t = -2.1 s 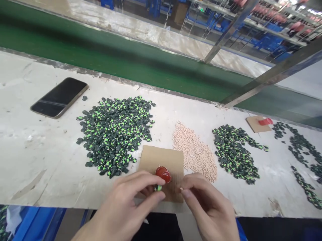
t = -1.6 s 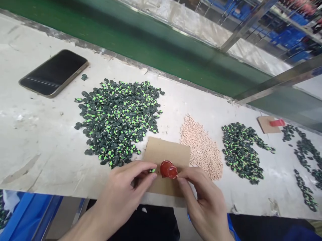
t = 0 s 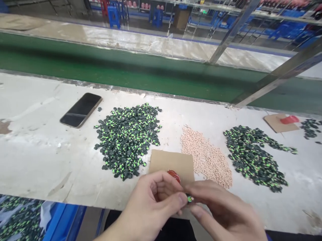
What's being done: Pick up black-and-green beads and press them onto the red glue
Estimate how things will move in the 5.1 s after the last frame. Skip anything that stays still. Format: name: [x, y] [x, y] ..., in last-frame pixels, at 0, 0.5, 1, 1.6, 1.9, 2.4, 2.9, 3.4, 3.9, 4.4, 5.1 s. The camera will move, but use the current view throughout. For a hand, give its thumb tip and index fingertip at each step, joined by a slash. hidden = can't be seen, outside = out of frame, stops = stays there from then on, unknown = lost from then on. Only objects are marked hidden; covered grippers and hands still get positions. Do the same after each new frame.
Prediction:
black-and-green bead: hidden hidden [150, 134] [138, 130] [143, 139] [192, 198] [177, 194] [168, 188] [160, 183] [157, 180] [183, 199]
tiny pink piece: hidden hidden hidden [215, 152] [222, 169] [200, 195] [191, 196] [185, 197] [186, 188] [180, 185] [190, 199]
left hand: [195, 200]/[184, 199] [150, 138]/[157, 143] [150, 133]/[152, 134] [139, 130]/[139, 132] [144, 137]/[147, 138] [198, 196]/[197, 204] [181, 194]/[190, 206] [172, 192]/[184, 205] [160, 183]/[167, 184] [154, 179]/[161, 181] [179, 194]/[180, 195]
right hand: [187, 202]/[186, 199] [252, 157]/[244, 158] [211, 157]/[203, 160] [222, 157]/[213, 158] [221, 168]/[220, 166] [197, 193]/[209, 190] [188, 194]/[193, 191] [183, 195]/[181, 199] [192, 189]/[185, 191] [188, 187]/[179, 188] [191, 196]/[191, 201]

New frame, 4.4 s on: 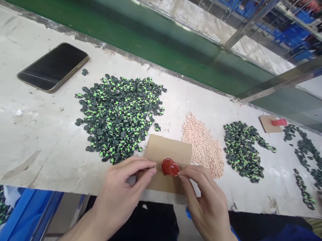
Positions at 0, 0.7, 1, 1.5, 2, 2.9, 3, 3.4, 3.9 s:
black-and-green bead: [153, 169] [186, 194] [188, 196] [188, 192] hidden hidden hidden hidden hidden
tiny pink piece: [178, 175] [194, 193] [192, 196] [192, 192] hidden hidden hidden hidden hidden
black-and-green bead: [157, 127] [157, 127] [157, 127] [157, 127] [162, 123] [151, 107] [154, 108] hidden hidden
tiny pink piece: hidden hidden hidden hidden hidden hidden hidden [231, 189] [211, 193]
left hand: [150, 167]/[159, 170] [183, 188]/[183, 188] [186, 188]/[184, 190] [201, 199]/[182, 196] [158, 126]/[158, 132] [156, 101]/[151, 105] [157, 102]/[154, 107] [209, 177]/[218, 187] [197, 186]/[209, 204]
right hand: [185, 177]/[178, 178] [196, 191]/[195, 196] [192, 195]/[194, 203] [188, 191]/[188, 191] [249, 153]/[237, 152] [213, 147]/[202, 147] [217, 149]/[207, 149] [232, 190]/[223, 187] [208, 196]/[208, 193]

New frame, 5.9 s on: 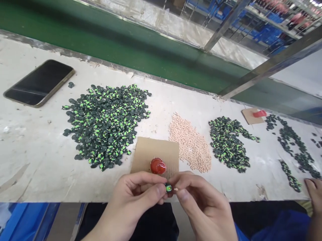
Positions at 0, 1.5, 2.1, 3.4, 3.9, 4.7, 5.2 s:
tiny pink piece: hidden hidden hidden [207, 154] [195, 180] [193, 192] [179, 193]
left hand: [168, 186]/[166, 186] [121, 151]/[127, 153] [124, 148]/[122, 146] [169, 169]/[183, 172] [182, 177]/[193, 184] [184, 185]/[190, 198] [169, 184]/[177, 204]
right hand: [177, 187]/[177, 191] [232, 144]/[229, 151] [194, 143]/[184, 146] [208, 152]/[207, 148] [196, 175]/[204, 169] [192, 187]/[193, 183] [177, 189]/[177, 196]

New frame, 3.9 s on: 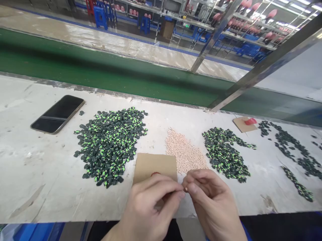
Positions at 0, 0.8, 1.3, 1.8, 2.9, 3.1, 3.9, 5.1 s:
black-and-green bead: hidden hidden hidden [144, 184] [166, 197] [167, 199] [175, 194] hidden
tiny pink piece: [186, 189] [183, 199] [173, 201] [166, 186] [174, 199] [173, 200] hidden hidden
left hand: [175, 188]/[184, 193] [175, 194]/[181, 205] [164, 194]/[171, 212] [142, 186]/[153, 182] [169, 199]/[168, 195] [169, 196]/[167, 196] [163, 186]/[162, 185] [127, 137]/[122, 139]
right hand: [187, 185]/[193, 179] [181, 195]/[183, 192] [172, 199]/[169, 204] [171, 187]/[167, 192] [173, 199]/[173, 202] [172, 200]/[172, 202] [186, 186]/[183, 183] [192, 155]/[184, 157]

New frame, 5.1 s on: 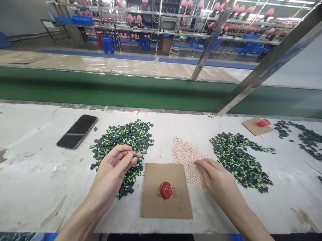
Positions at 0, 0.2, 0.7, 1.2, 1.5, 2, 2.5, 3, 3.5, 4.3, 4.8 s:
black-and-green bead: [135, 155] [135, 163] [144, 168] hidden hidden hidden hidden [150, 195] [173, 207] [179, 213] [189, 191]
tiny pink piece: hidden hidden hidden [200, 198] [195, 201] [183, 210] [179, 198] [175, 196] [185, 204] [182, 212] hidden
left hand: [135, 149]/[132, 150] [140, 154]/[131, 152] [144, 163]/[149, 171] [188, 198]/[204, 202] [188, 199]/[197, 211] [190, 210]/[180, 220] [157, 200]/[159, 204] [149, 197]/[154, 193] [173, 206]/[172, 205] [181, 208]/[179, 214] [168, 180]/[166, 173]
right hand: [201, 164]/[193, 166] [200, 164]/[194, 165] [203, 165]/[199, 166] [200, 197]/[204, 191] [193, 198]/[193, 196] [182, 207]/[180, 212] [181, 198]/[179, 205] [177, 194]/[174, 201] [185, 200]/[186, 208] [179, 208]/[178, 213] [199, 189]/[195, 185]

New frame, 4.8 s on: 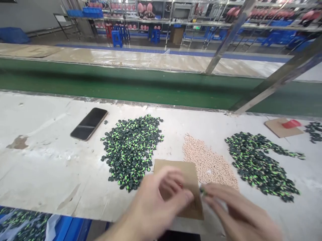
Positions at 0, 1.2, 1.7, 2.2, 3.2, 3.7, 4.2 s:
black-and-green bead: hidden [152, 158] hidden hidden [165, 189] [164, 187] [183, 203]
tiny pink piece: hidden hidden hidden [203, 206] [189, 195] [186, 194] [200, 205]
left hand: [182, 178]/[178, 170] [156, 153]/[158, 154] [205, 203]/[219, 214] [202, 202]/[199, 221] [163, 190]/[174, 187] [161, 189]/[168, 187] [185, 208]/[183, 203]
right hand: [214, 189]/[211, 186] [221, 170]/[215, 171] [209, 214]/[218, 202] [199, 207]/[201, 210] [194, 198]/[191, 202] [190, 197]/[185, 200] [198, 205]/[199, 210]

